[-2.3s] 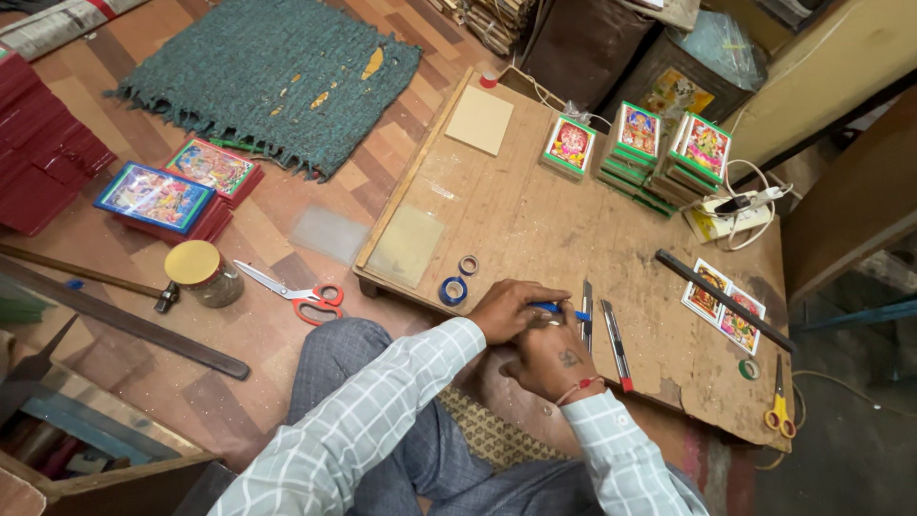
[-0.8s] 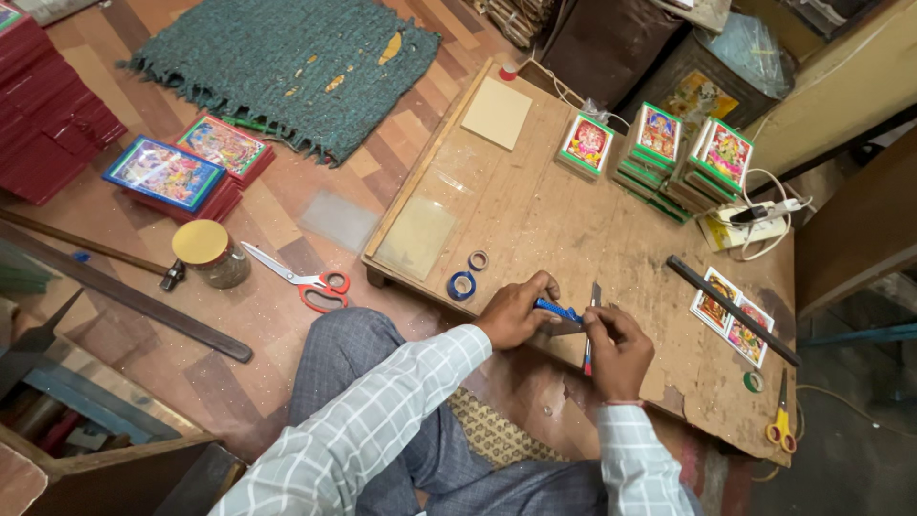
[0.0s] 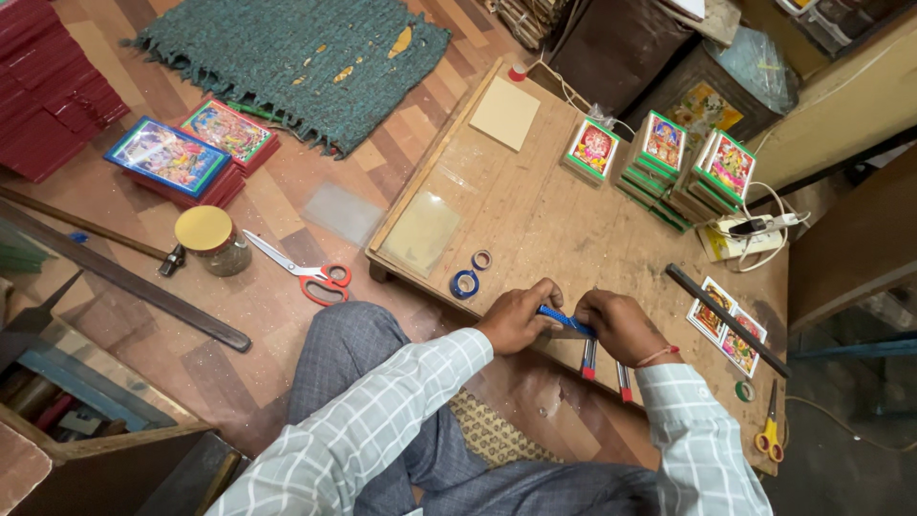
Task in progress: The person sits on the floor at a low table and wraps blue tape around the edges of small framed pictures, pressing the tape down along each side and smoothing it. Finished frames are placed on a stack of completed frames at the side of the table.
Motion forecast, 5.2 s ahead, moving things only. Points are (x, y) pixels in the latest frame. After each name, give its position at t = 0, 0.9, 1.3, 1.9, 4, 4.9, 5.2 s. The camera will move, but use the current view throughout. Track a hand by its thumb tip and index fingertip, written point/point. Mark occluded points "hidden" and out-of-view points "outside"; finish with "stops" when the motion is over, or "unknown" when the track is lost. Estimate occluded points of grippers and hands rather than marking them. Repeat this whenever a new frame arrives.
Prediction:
blue-edged framed picture: (566, 322) (565, 323) (554, 312) (555, 340) (173, 154) stops
red-capped utility knife: (623, 378) (623, 378) (623, 378) hidden hidden (642, 324) (642, 337)
left hand: (555, 321)/(554, 300) (550, 316)/(572, 309) (559, 313)/(560, 302) (568, 305)/(557, 298) (112, 148)/(108, 153) (606, 178)/(580, 148) (598, 173)/(579, 144)
right hand: (585, 314)/(582, 314) (574, 326)/(579, 314) (593, 311)/(590, 303) (604, 326)/(598, 316) (561, 300)/(557, 295) (618, 338)/(618, 334) (609, 312)/(624, 313)

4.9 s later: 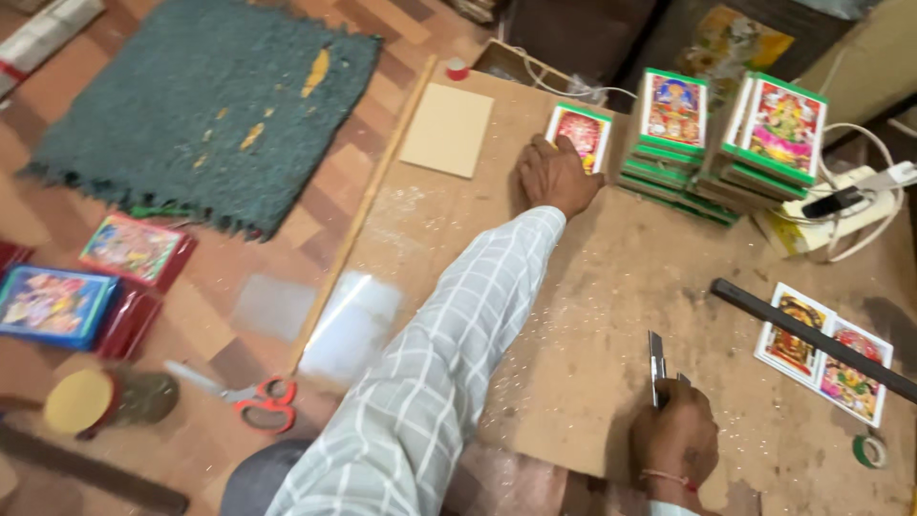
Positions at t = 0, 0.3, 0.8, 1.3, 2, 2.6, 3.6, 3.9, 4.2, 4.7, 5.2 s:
green-edged pink deity picture: (579, 138) (575, 137) (579, 351) (563, 385) (528, 412) (522, 459) stops
clear rectangular sheet: (351, 327) (351, 327) (351, 327) (360, 317) (353, 333) (475, 492) outside outside outside outside outside
red-capped utility knife: (682, 387) (683, 410) (684, 454) stops
left hand: (601, 179)/(558, 145) (589, 173)/(556, 140) (571, 447)/(522, 368) (384, 383)/(351, 335) (331, 361)/(333, 339) (412, 403)/(442, 397) (395, 455)/(448, 424) (443, 507)/(486, 475) (363, 431)/(446, 412) (433, 454)/(484, 411) (403, 465)/(455, 444)
right hand: (655, 398)/(655, 388) (632, 374)/(655, 367) (610, 400)/(620, 373) (604, 407)/(610, 383) (561, 409)/(569, 389) (547, 498)/(552, 470) outside outside/(483, 473) outside outside outside

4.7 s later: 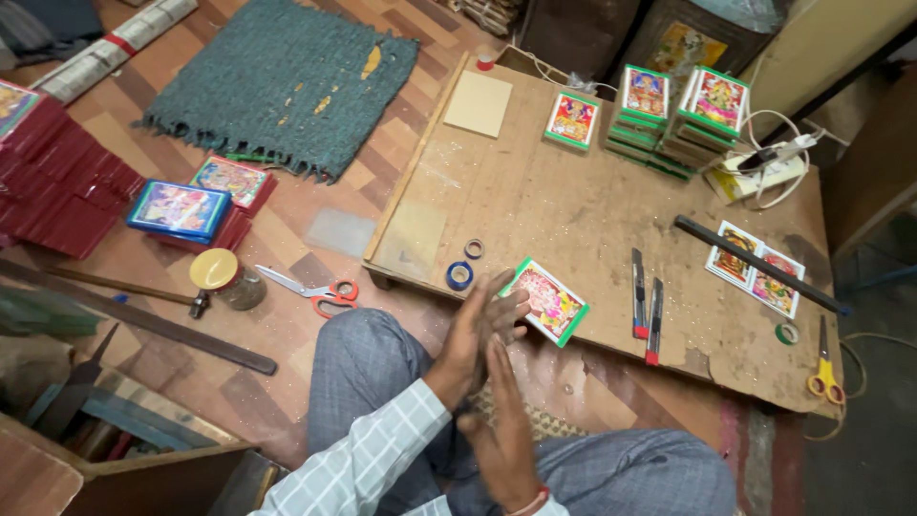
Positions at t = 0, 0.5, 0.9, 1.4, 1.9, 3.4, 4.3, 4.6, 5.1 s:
blue tape roll: (460, 275) (460, 275) (460, 275) (460, 275) (460, 275) (460, 274) (514, 343) (502, 349) (480, 330)
clear rectangular sheet: (499, 333) (491, 341) (523, 339) (544, 305) (540, 303) hidden hidden hidden hidden
left hand: (487, 283)/(516, 273) (459, 308)/(493, 305) (484, 280)/(505, 284) (495, 303)/(513, 278) (498, 329)/(506, 315) (468, 294)/(461, 276) (507, 362)/(510, 346) (514, 365)/(499, 357) (499, 335)/(474, 333)
right hand: (464, 411)/(497, 351) (446, 392)/(485, 336) (555, 375)/(546, 363) (578, 337)/(584, 333) (575, 340)/(574, 323) (562, 333)/(568, 315) (534, 351)/(535, 341) (524, 356)/(524, 354) (569, 346)/(575, 349)

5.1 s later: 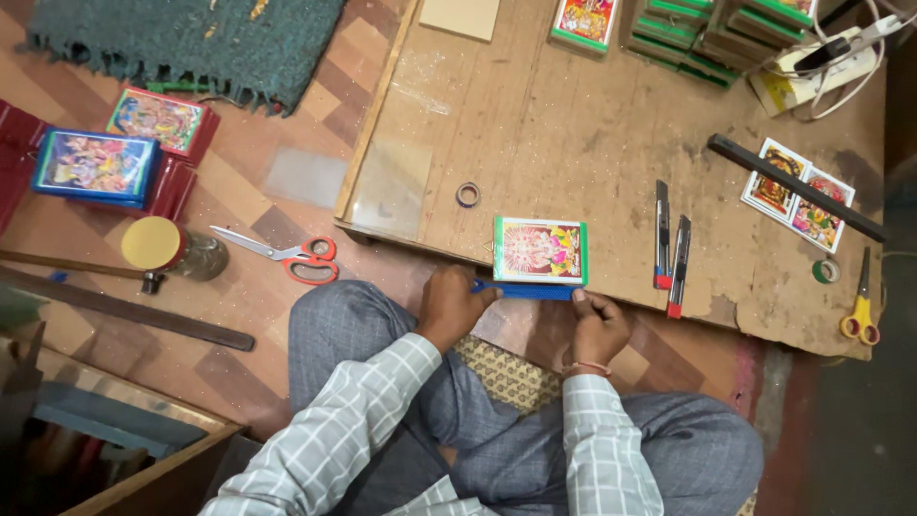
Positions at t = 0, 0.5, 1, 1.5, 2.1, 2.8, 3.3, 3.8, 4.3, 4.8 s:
blue tape roll: (479, 290) (473, 283) (473, 284) (475, 284) (474, 284) (478, 284) (486, 286) (502, 290) (496, 287) hidden
left hand: (500, 293)/(472, 290) (500, 286)/(489, 279) (499, 288)/(490, 281) (500, 287)/(491, 282) (498, 284)/(491, 281) (498, 281)/(493, 282) (500, 282)/(497, 284) (504, 281)/(502, 282) (506, 277)/(497, 273) (527, 281)/(526, 245)
right hand: (577, 293)/(584, 296) (587, 291)/(589, 295) (586, 288)/(589, 295) (587, 287)/(592, 294) (587, 288)/(590, 295) (586, 286)/(590, 293) (592, 281)/(597, 276) (528, 312)/(522, 277) (566, 303)/(571, 276) (568, 287)/(573, 279)

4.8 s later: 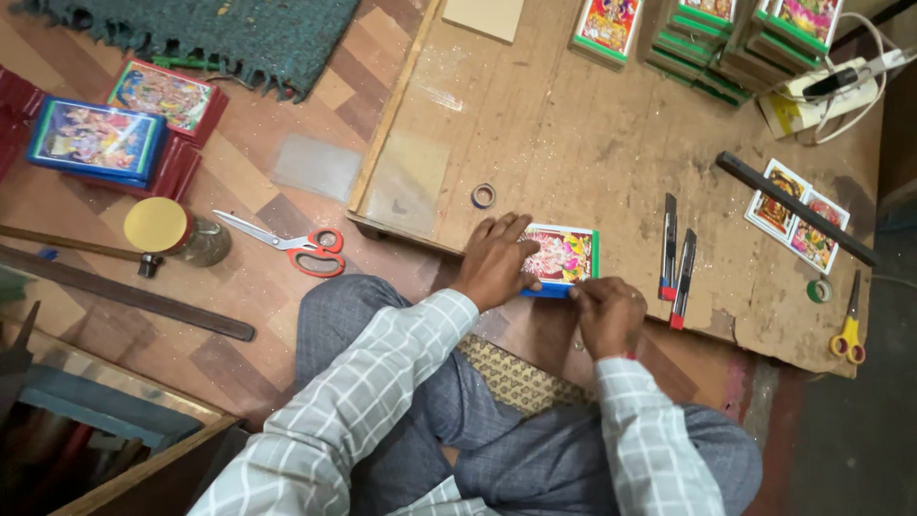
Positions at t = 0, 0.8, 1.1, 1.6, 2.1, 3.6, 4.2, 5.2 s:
green-edged pink deity picture: (559, 258) (558, 257) (554, 256) (564, 263) (567, 278) (572, 255) (555, 247) (558, 253)
blue tape roll: hidden hidden hidden (515, 316) hidden (622, 295) (633, 288) (615, 273)
left hand: (536, 285)/(537, 249) (528, 291)/(536, 251) (510, 284)/(533, 250) (530, 304)/(524, 258) (553, 280)/(535, 225) (540, 224)/(535, 233) (524, 215)/(525, 209) (597, 276)/(610, 265)
right hand: (574, 293)/(579, 285) (566, 294)/(586, 262) (569, 291)/(582, 262) (606, 285)/(623, 268) (586, 307)/(592, 293) (604, 261)/(608, 255) (576, 260)/(567, 240) (629, 275)/(624, 268)

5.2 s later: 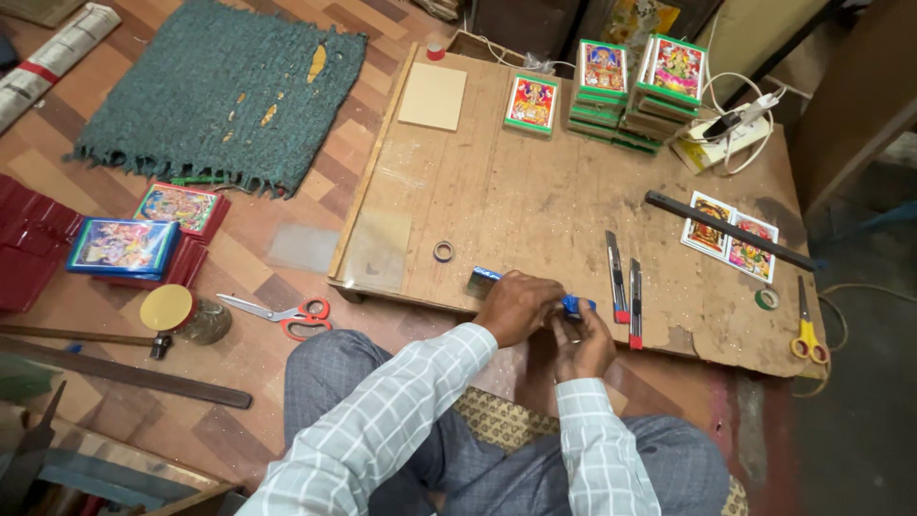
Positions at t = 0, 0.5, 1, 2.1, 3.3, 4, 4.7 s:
blue tape roll: (576, 307) (584, 310) (582, 310) (524, 360) (468, 340) stops
left hand: (550, 307)/(559, 295) (558, 306)/(561, 298) (468, 276)/(472, 270) (495, 322)/(498, 327) (473, 344)/(462, 324) (485, 336)/(478, 333) (485, 332)/(477, 330)
right hand: (587, 306)/(583, 301) (572, 301)/(585, 294) (570, 294)/(590, 278) (541, 326)/(533, 323) (552, 327)/(543, 327) (539, 350)/(543, 345) (539, 347)/(546, 340)

